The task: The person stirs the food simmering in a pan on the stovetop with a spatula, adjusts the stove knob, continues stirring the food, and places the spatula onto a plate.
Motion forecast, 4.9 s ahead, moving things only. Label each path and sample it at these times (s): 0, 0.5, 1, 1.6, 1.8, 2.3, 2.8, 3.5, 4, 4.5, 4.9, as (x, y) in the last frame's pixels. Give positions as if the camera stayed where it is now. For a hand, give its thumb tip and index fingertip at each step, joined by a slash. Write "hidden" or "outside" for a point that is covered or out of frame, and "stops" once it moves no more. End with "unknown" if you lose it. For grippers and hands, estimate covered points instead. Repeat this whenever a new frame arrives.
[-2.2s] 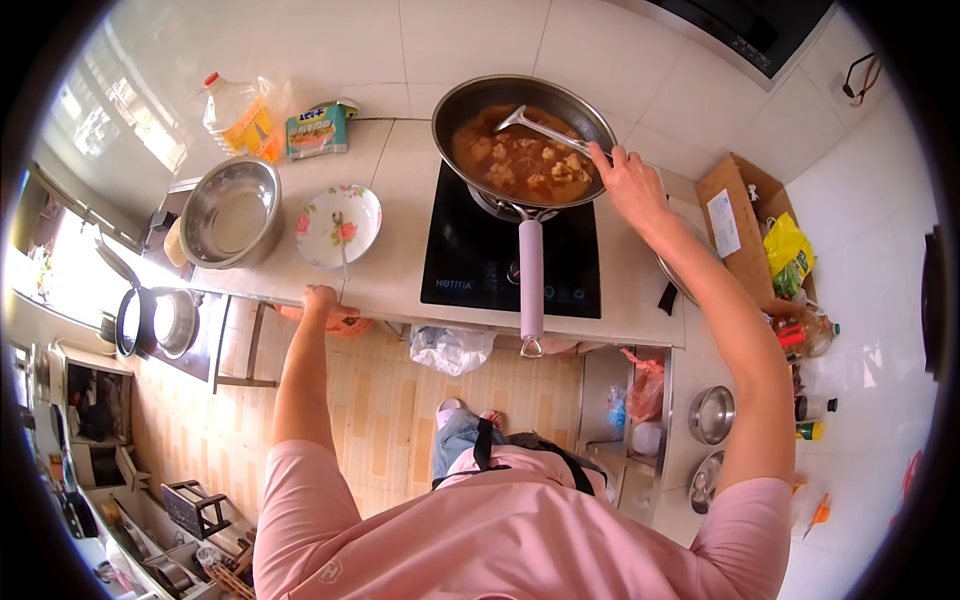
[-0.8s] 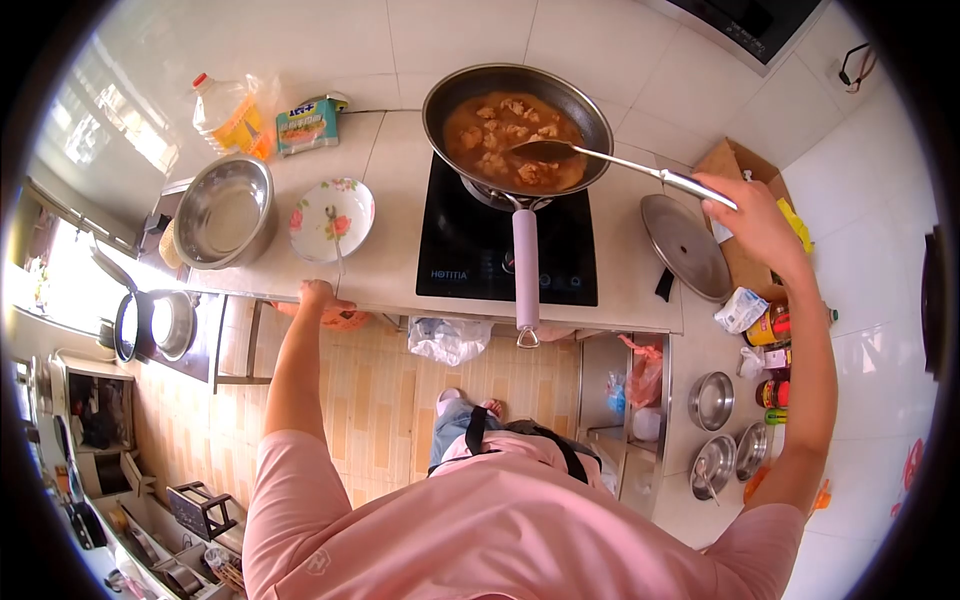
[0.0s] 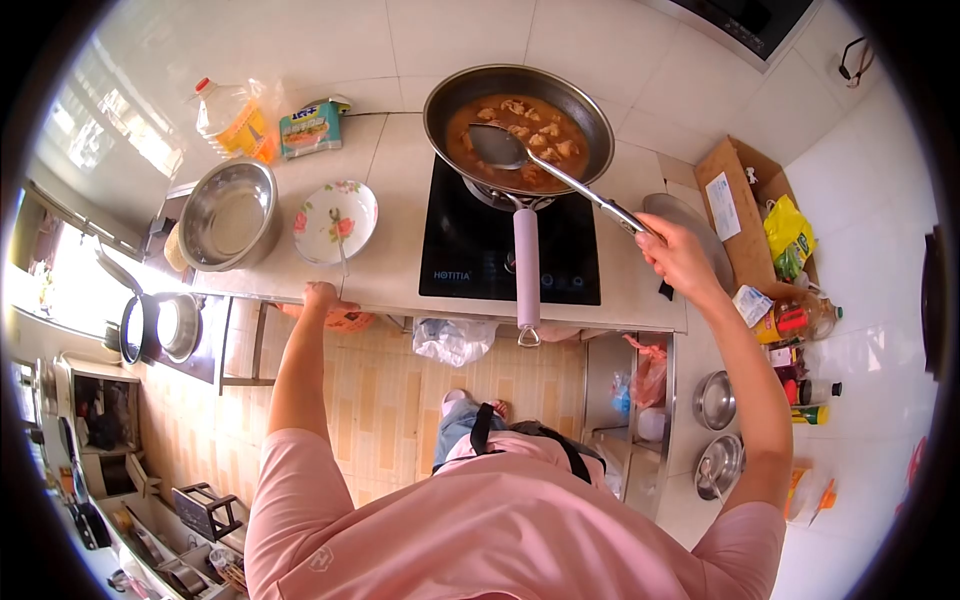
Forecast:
metal spatula: (564, 177) (549, 179) (552, 171) (556, 186) (577, 203) (565, 172) (527, 148) (526, 141) (537, 131) (599, 180) (595, 198)
right hand: (640, 236)/(632, 220) (623, 235)/(618, 219) (629, 232)/(627, 225) (619, 240)/(621, 249) (636, 237)/(628, 249) (627, 231)/(625, 241) (601, 213)/(606, 211) (588, 192)/(596, 196) (602, 190)/(610, 191) (664, 236)/(666, 227) (659, 250)/(660, 238)

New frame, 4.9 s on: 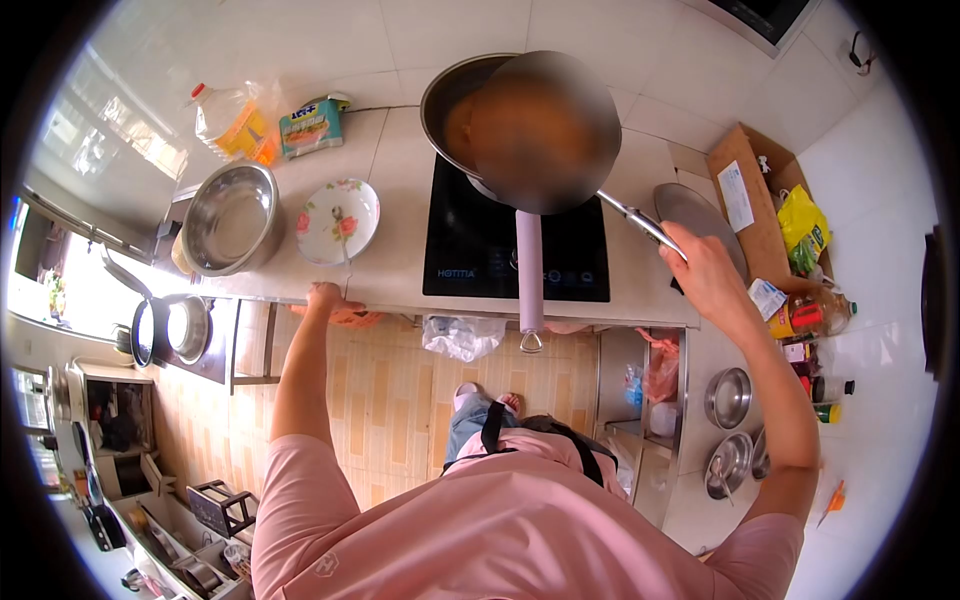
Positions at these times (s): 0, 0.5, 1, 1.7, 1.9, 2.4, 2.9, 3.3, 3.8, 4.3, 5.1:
metal spatula: (600, 193) (623, 170) (637, 149) (627, 151) (628, 154) (639, 142) (619, 155) (621, 149) (619, 150) (615, 132) (604, 129)
right hand: (669, 250)/(670, 236) (690, 235)/(691, 217) (704, 219)/(705, 202) (695, 217)/(697, 199) (692, 218)/(702, 213) (699, 215)/(704, 199) (681, 222)/(688, 208) (683, 219)/(690, 208) (683, 220)/(689, 206) (679, 205)/(684, 180) (661, 183)/(662, 170)

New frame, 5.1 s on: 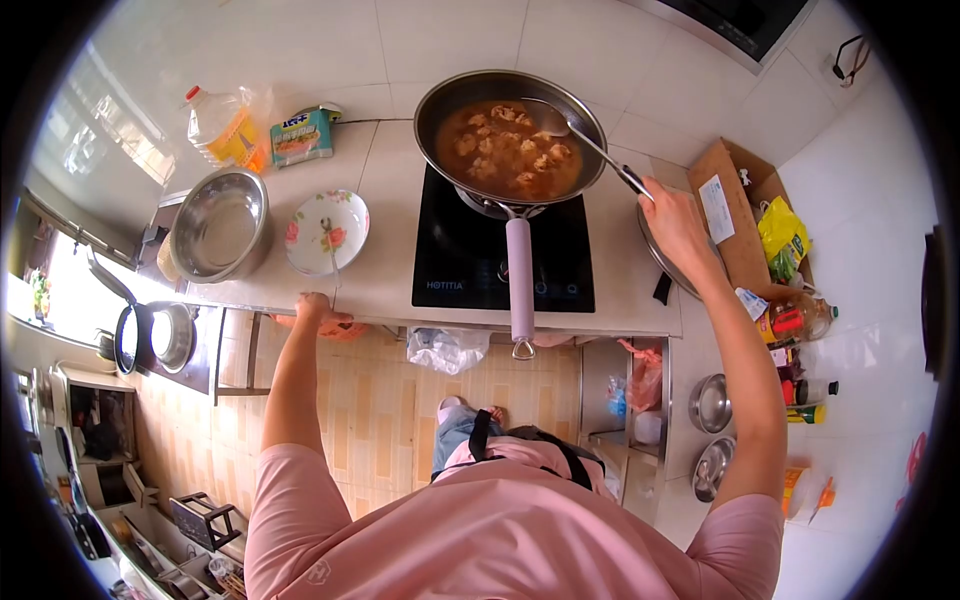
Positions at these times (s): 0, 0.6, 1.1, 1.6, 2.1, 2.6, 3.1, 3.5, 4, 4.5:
metal spatula: (593, 145) (587, 139) (625, 168) (596, 182) (559, 120) (598, 136) (604, 141) (601, 146) (363, 248) (362, 265)
right hand: (646, 197)/(647, 184) (649, 204)/(651, 179) (701, 211)/(694, 184) (684, 222)/(679, 199) (615, 165)/(612, 141) (649, 181)/(648, 163) (656, 189)/(657, 168) (664, 215)/(662, 203) (412, 327)/(398, 316) (375, 285)/(370, 302)

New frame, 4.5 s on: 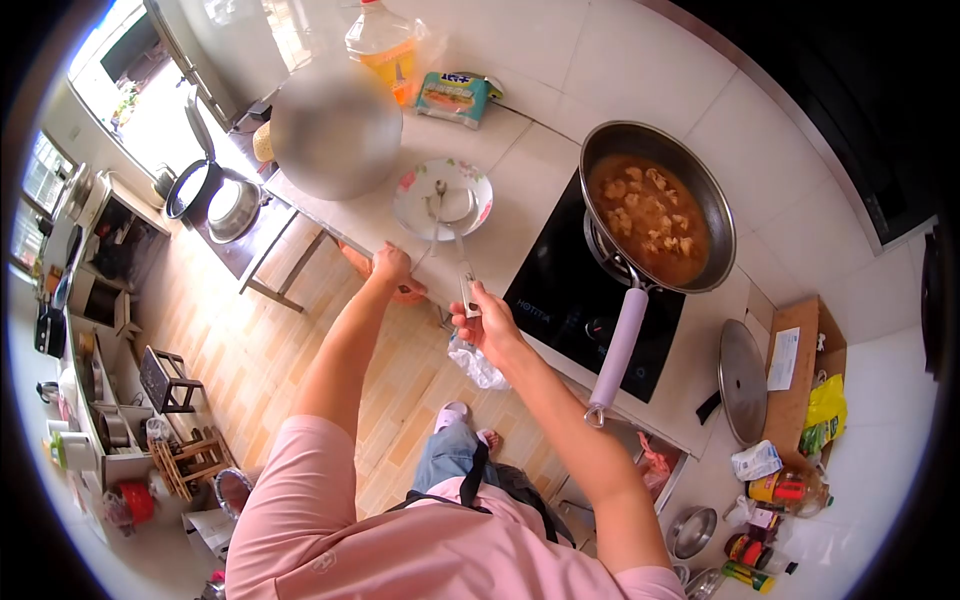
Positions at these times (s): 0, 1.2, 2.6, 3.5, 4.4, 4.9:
right hand: (478, 279)/(462, 292) (561, 591)/(559, 587) (567, 587)/(563, 585) (559, 589)/(556, 588) (550, 593)/(551, 591) (549, 594)/(550, 591)

